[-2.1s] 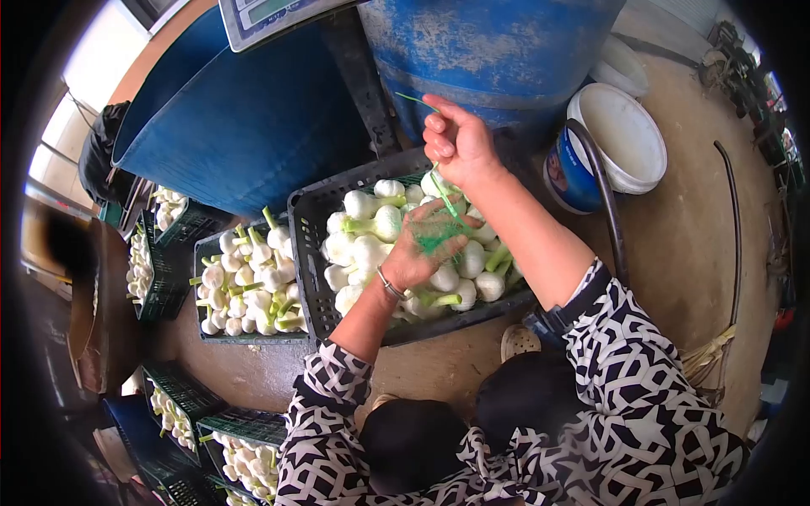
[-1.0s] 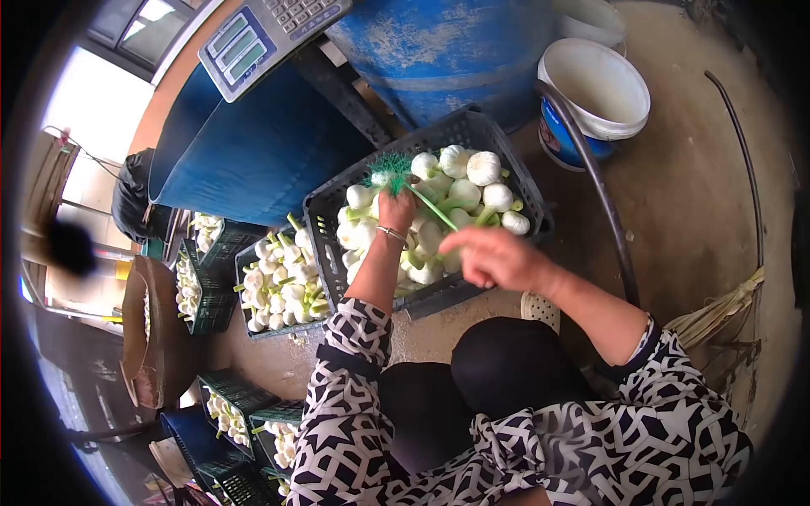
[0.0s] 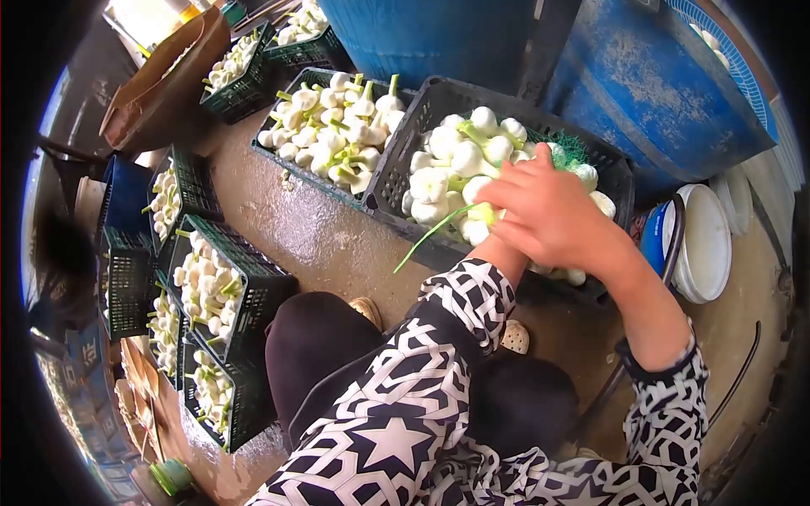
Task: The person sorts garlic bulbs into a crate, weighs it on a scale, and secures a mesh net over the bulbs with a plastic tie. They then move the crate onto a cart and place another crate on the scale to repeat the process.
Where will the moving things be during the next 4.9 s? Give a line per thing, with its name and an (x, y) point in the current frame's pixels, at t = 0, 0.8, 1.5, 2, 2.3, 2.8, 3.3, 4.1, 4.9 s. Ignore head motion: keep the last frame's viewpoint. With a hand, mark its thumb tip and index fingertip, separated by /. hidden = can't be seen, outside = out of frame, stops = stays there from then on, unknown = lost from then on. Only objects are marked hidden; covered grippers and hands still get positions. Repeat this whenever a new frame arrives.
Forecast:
green mesh net: (559, 149) (518, 151) (515, 126) (526, 129) (520, 133) (509, 127) (506, 129) (532, 139) (547, 146)
green plastic tie: (437, 228) (579, 183) (525, 233) (535, 226) (601, 226) (568, 237) (560, 207) (566, 174) (557, 157)
left hand: (547, 181)/(546, 169) (535, 156)/(541, 150) (516, 141)/(503, 139) (542, 140)/(538, 149) (539, 144)/(540, 157) (519, 143)/(515, 129) (523, 130)/(511, 125) (536, 151)/(537, 134) (563, 158)/(568, 155)
right hand: (499, 220)/(495, 206) (617, 167)/(605, 167) (487, 298)/(490, 293) (477, 293)/(486, 289) (636, 233)/(627, 236) (566, 246)/(550, 249) (576, 209)/(557, 209) (591, 182)/(587, 188) (567, 143)/(567, 149)

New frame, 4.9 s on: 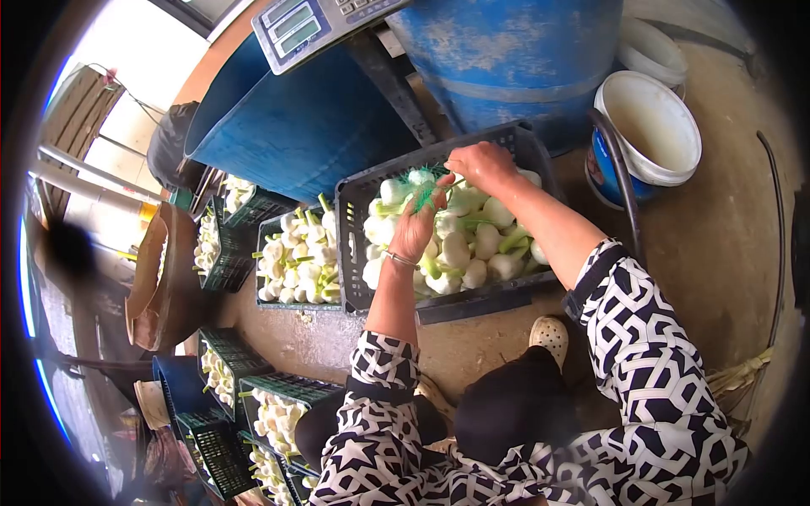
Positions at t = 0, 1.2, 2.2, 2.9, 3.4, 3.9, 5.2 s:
green mesh net: (424, 188) (432, 170) (481, 165) (482, 200) (482, 228) (429, 216) (474, 194)
green plastic tie: (453, 181) hidden (435, 310) (447, 192) (453, 126) (491, 145) (401, 293)
left hand: (439, 190)/(450, 178) (446, 192)/(434, 191) (472, 210)/(452, 199) (476, 209)/(460, 198) (476, 226)/(468, 207) (455, 200)/(471, 206) (464, 217)/(459, 208)
right hand: (450, 164)/(458, 167) (391, 301)/(379, 296) (402, 303)/(403, 305) (384, 264)/(386, 271) (447, 135)/(442, 139) (497, 153)/(487, 155) (413, 394)/(385, 382)

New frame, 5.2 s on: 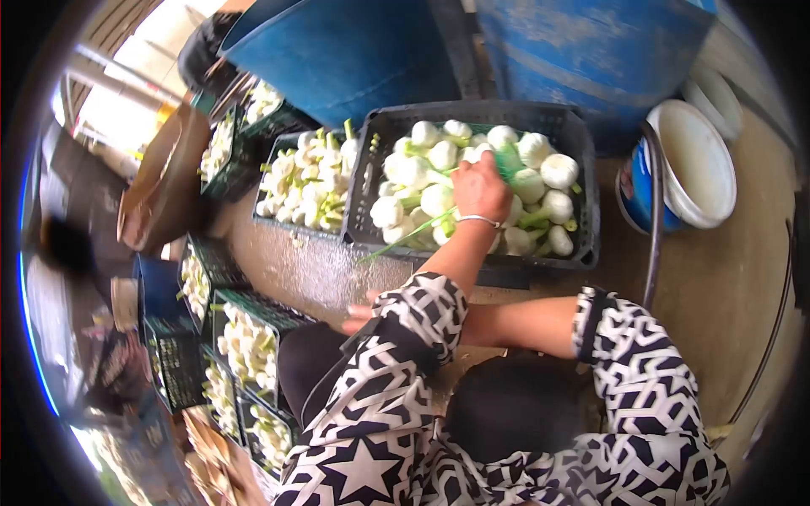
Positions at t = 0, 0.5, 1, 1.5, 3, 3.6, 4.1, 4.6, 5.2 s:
black plastic crate of garlic: (473, 185) (473, 185) (473, 185) (473, 185) (473, 185) (488, 201) (478, 205) (623, 357) hidden
green mesh net: (506, 162) (505, 160) (458, 168) (440, 160) (480, 184) hidden hidden hidden hidden
green plastic tie: (405, 238) (395, 243) (495, 95) (479, 128) (521, 161) (513, 164) (513, 164) (513, 164) hidden
left hand: (494, 179)/(491, 168) (492, 177)/(486, 171) (479, 159)/(477, 150) (463, 156)/(469, 157) (455, 196)/(452, 178) (359, 188)/(357, 183) (353, 189)/(340, 188) unknown
right hand: (392, 346)/(366, 326) (424, 225)/(428, 215) (497, 124)/(504, 128) (496, 152)/(487, 142) (565, 152)/(565, 145) (581, 184)/(596, 191) (589, 191)/(599, 192) unknown

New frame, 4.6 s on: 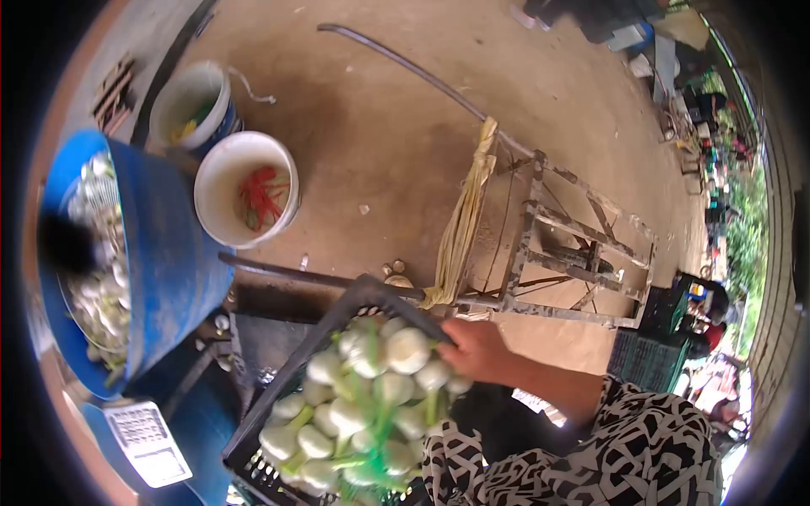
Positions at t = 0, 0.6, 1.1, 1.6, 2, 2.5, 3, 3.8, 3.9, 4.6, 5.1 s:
black plastic crate of garlic: (378, 300) (560, 156) (539, 163) (474, 170) stops
dark green plastic crate of garlic: (283, 458) (283, 458) (283, 458) (283, 458) (284, 460) (294, 468) (294, 447) (270, 388) stops
white garlic bulb with stem: hidden hidden hidden hidden hidden hidden hidden (234, 397) (234, 397) (234, 399) (217, 388)

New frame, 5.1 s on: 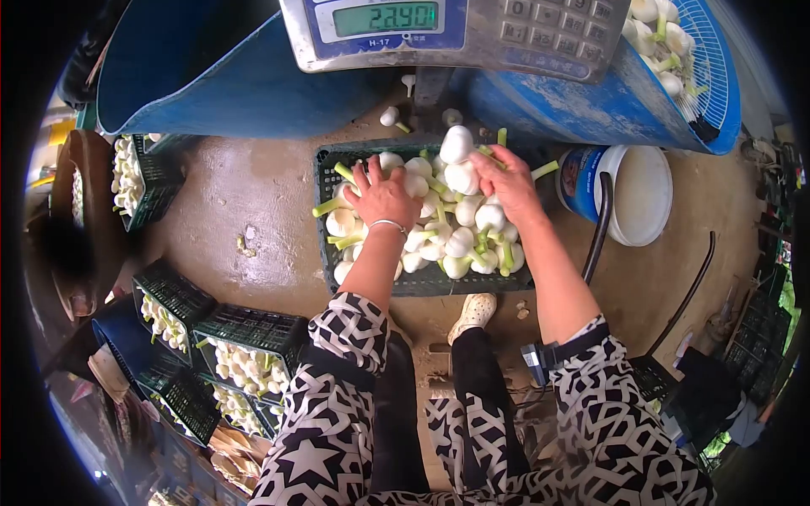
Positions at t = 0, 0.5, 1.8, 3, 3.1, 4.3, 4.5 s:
white garlic bulb with stem: (457, 144) (422, 171) hidden hidden hidden hidden hidden
left hand: (416, 205)/(400, 170) (423, 245)/(410, 229) (439, 240)/(443, 213) (644, 261)/(659, 208) (513, 298)/(512, 262) (379, 231)/(350, 201) (429, 231)/(419, 202)
right hand: (471, 158)/(472, 164) (438, 178)/(448, 169) (461, 216)/(457, 195) (742, 171)/(716, 141) (675, 199)/(654, 174) (505, 210)/(504, 206) (487, 223)/(481, 215)

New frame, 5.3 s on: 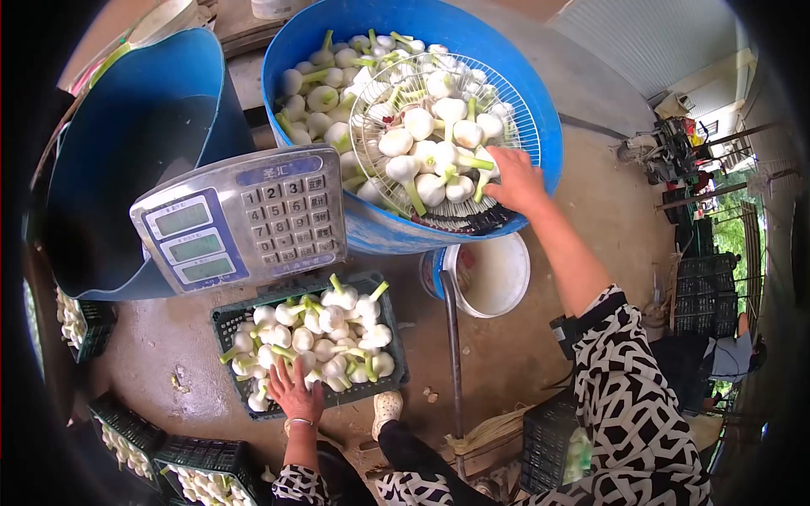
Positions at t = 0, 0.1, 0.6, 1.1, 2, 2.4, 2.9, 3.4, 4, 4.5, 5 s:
white garlic bulb with stem: (489, 162) (489, 163) (454, 289) (299, 365) (296, 342) hidden hidden hidden hidden hidden hidden
left hand: (320, 385)/(304, 359) (317, 385)/(298, 359) (334, 363)/(340, 343) (256, 394)/(244, 375) (249, 359)/(248, 349) (266, 372)/(262, 353) (277, 387)/(263, 370) (286, 372)/(274, 353) (276, 357)/(267, 336) (314, 329)/(310, 313) (274, 378)/(270, 356)
right hand: (492, 186)/(493, 152) (487, 183)/(493, 151) (459, 301)/(453, 265) (318, 371)/(298, 363) (315, 369)/(298, 354) (305, 371)/(290, 352) (314, 389)/(305, 374) (340, 298)/(351, 286) (287, 373)/(279, 349) (382, 312)/(382, 309) (325, 391)/(326, 388)

